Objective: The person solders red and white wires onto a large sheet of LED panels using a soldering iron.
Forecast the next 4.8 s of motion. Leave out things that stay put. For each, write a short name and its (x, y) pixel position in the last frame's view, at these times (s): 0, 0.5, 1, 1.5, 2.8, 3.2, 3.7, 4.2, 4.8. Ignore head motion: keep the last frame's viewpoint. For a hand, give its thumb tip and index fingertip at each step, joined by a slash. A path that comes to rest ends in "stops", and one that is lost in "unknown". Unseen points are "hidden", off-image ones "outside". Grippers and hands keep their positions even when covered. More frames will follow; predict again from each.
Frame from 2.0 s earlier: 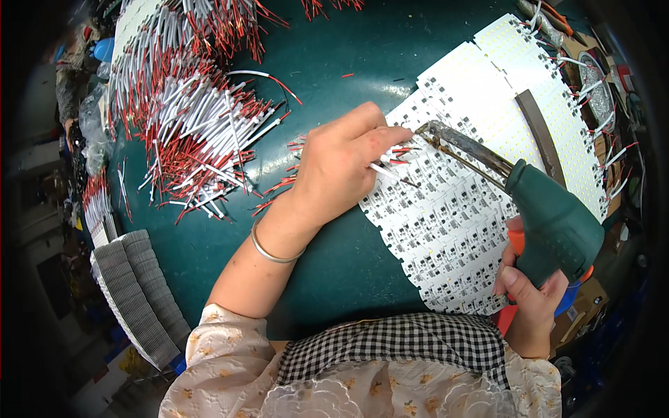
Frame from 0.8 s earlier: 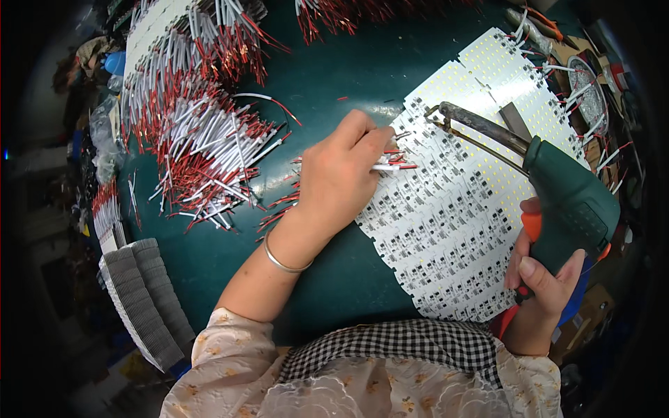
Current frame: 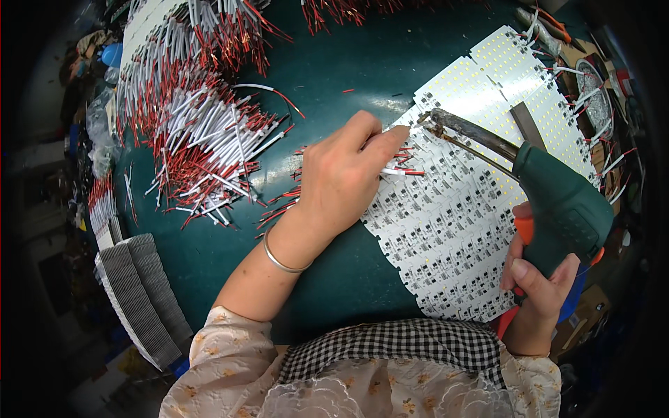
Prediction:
green soldering gun: (546, 181) (537, 180) (532, 182) (561, 186) (597, 186) (585, 174) (566, 174) (553, 174) (536, 178)
small bunch of red and white wires: (387, 167) (388, 167) (389, 171) (387, 166) (396, 180) (390, 122) (399, 156) (404, 155) (408, 158)
left hand: (368, 153)/(400, 132) (369, 153)/(403, 135) (376, 154)/(401, 138) (367, 153)/(402, 135) (381, 164)/(412, 144) (385, 125)/(397, 98) (375, 142)/(412, 116) (377, 142)/(412, 124) (382, 141)/(414, 125)
right hand: (517, 259)/(531, 201) (506, 261)/(525, 202) (505, 258)/(520, 205) (529, 262)/(541, 206) (562, 267)/(569, 203) (555, 263)/(555, 197) (536, 262)/(544, 196) (529, 252)/(540, 195) (510, 255)/(522, 209)

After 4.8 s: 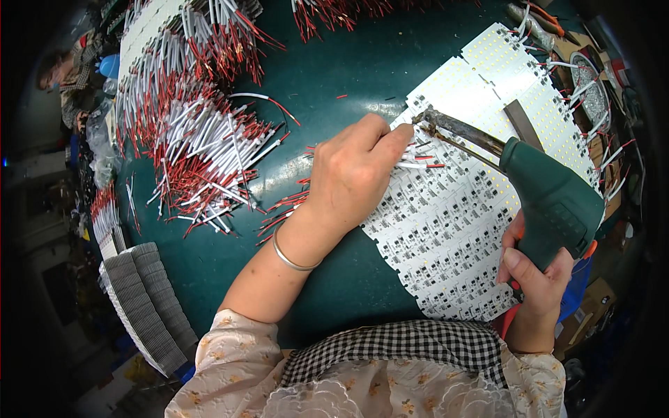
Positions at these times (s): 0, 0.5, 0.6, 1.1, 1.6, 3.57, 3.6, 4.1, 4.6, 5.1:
green soldering gun: (532, 176) (568, 173) (569, 178) (548, 199) (534, 204) (546, 156) (546, 156) (540, 156) (536, 156) (532, 157)
small bunch of red and white wires: (402, 161) (403, 162) (401, 160) (402, 171) (408, 171) (402, 144) stops
left hand: (377, 145)/(407, 128) (380, 146)/(404, 129) (387, 145)/(403, 129) (390, 150)/(415, 134) (389, 154)/(416, 136) (371, 135)/(408, 111) (372, 135)/(408, 111) stops
right hand: (508, 254)/(519, 207) (537, 255)/(543, 198) (535, 261)/(544, 203) (520, 269)/(530, 224) (502, 278)/(521, 231) (522, 246)/(538, 174) (522, 246)/(538, 174) (520, 241)/(528, 186) (513, 240)/(523, 189) (507, 242)/(519, 193)

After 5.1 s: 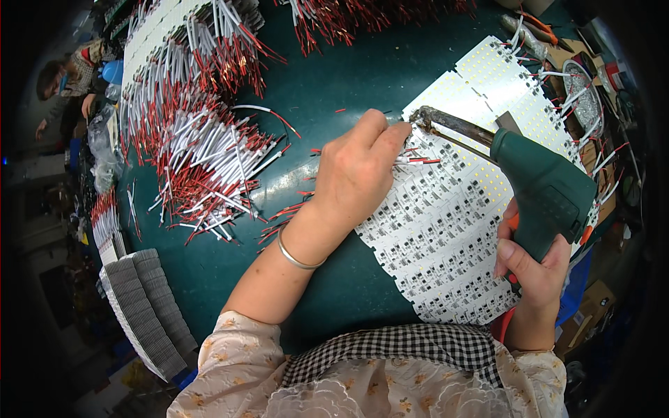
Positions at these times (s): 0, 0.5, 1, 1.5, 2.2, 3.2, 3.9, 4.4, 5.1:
green soldering gun: (523, 166) (544, 161) (526, 166) (563, 176) (533, 190) (583, 209) (530, 257) (500, 259) (481, 253)
small bunch of red and white wires: (400, 160) (402, 161) (401, 160) (400, 158) (405, 171) (409, 192) (357, 237) (351, 239) (354, 252)
left hand: (372, 151)/(405, 127) (374, 150)/(406, 127) (378, 147)/(403, 129) (376, 147)/(404, 127) (384, 150)/(414, 130) (385, 164)/(412, 138) (351, 236)/(362, 217) (338, 232)/(352, 223) (336, 235)/(357, 230)
right hand: (499, 248)/(510, 201) (515, 244)/(527, 187) (504, 248)/(515, 198) (533, 258)/(542, 198) (505, 266)/(517, 219) (543, 284)/(557, 226) (495, 328)/(514, 269) (470, 325)/(491, 270) (454, 317)/(473, 269)

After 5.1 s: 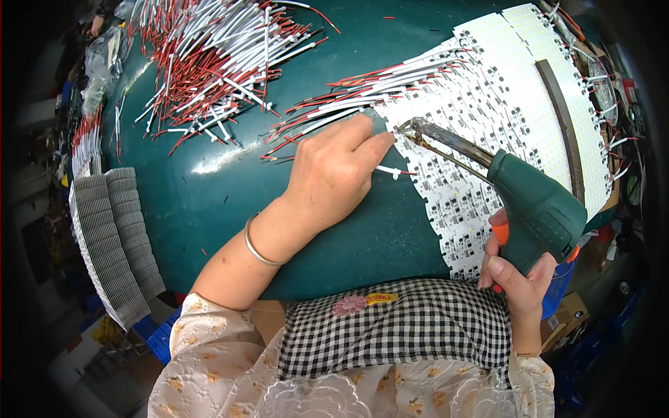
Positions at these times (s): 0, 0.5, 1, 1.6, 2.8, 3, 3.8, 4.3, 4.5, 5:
green soldering gun: (520, 187) (511, 185) (544, 180) (526, 203) (565, 186) (556, 187) (530, 186) (532, 186) (529, 185) (519, 188)
small bunch of red and white wires: (379, 168) (376, 165) (375, 165) (378, 166) (325, 152) (332, 152) (338, 154) (345, 149) stops
left hand: (360, 147)/(389, 139) (363, 146)/(387, 137) (364, 147)/(385, 139) (365, 150)/(393, 143) (368, 146)/(396, 128) (365, 136)/(396, 121) (364, 145)/(394, 134) stops
right hand: (491, 256)/(505, 209) (484, 254)/(495, 214) (512, 252)/(517, 205) (500, 268)/(508, 225) (527, 263)/(537, 207) (522, 263)/(534, 205) (500, 252)/(511, 209) (506, 252)/(515, 209) (503, 253)/(513, 208) (493, 253)/(503, 215)

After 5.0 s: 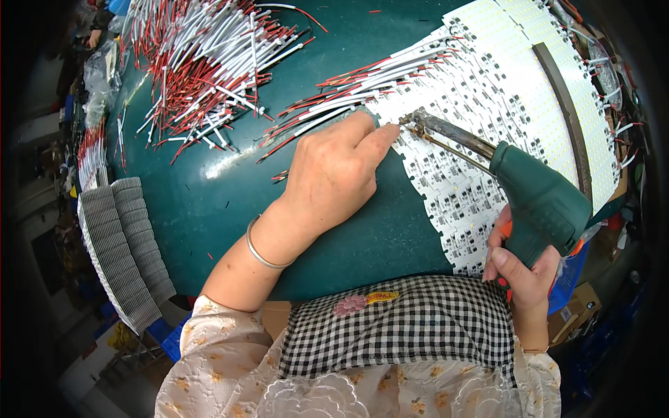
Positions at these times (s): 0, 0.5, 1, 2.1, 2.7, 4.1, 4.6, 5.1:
green soldering gun: (522, 179) (545, 175) (537, 192) (562, 182) (572, 174) (576, 171) (579, 172) (578, 183)
bunch of red and white wires: hidden hidden hidden hidden (214, 36) (160, 90) (177, 106) (281, 147)
left hand: (362, 145)/(393, 131) (361, 145)/(393, 130) (366, 139)/(395, 134) (367, 152)/(396, 140) (264, 65)/(236, 40) (139, 83)/(163, 70) (183, 85)/(180, 77) (284, 146)/(284, 134)
right hand: (496, 248)/(506, 208) (519, 246)/(524, 197) (504, 265)/(516, 214) (528, 256)/(533, 201) (537, 248)/(540, 191) (547, 237)/(551, 183) (549, 239)/(551, 186) (547, 252)/(549, 197)

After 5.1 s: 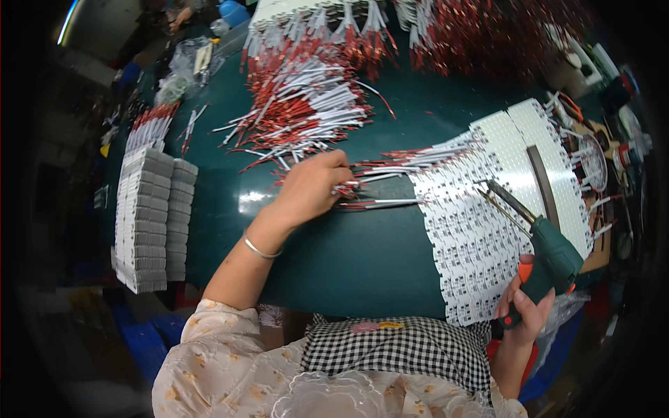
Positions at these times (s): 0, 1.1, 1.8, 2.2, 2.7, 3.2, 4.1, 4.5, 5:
green soldering gun: (548, 241) (524, 241) (529, 237) (518, 240) (509, 243) (531, 239) (511, 260) (543, 250) (547, 241)
bunch of red and white wires: (341, 189) (421, 214) (420, 214) (413, 209) (413, 209) (414, 208) (415, 218) (419, 222) (425, 194)
left hand: (342, 189)/(347, 180) (414, 201)/(428, 193) (405, 204)/(431, 193) (398, 202)/(428, 195) (398, 203)/(427, 195) (397, 201)/(427, 192) (406, 208)/(433, 200) (409, 212)/(434, 201) (417, 190)/(439, 176)
right hand: (520, 291)/(526, 256) (494, 293)/(509, 256) (506, 280)/(513, 254) (491, 292)/(505, 254) (485, 293)/(495, 262) (507, 281)/(514, 257) (482, 308)/(491, 278) (513, 293)/(522, 267) (520, 290)/(528, 260)

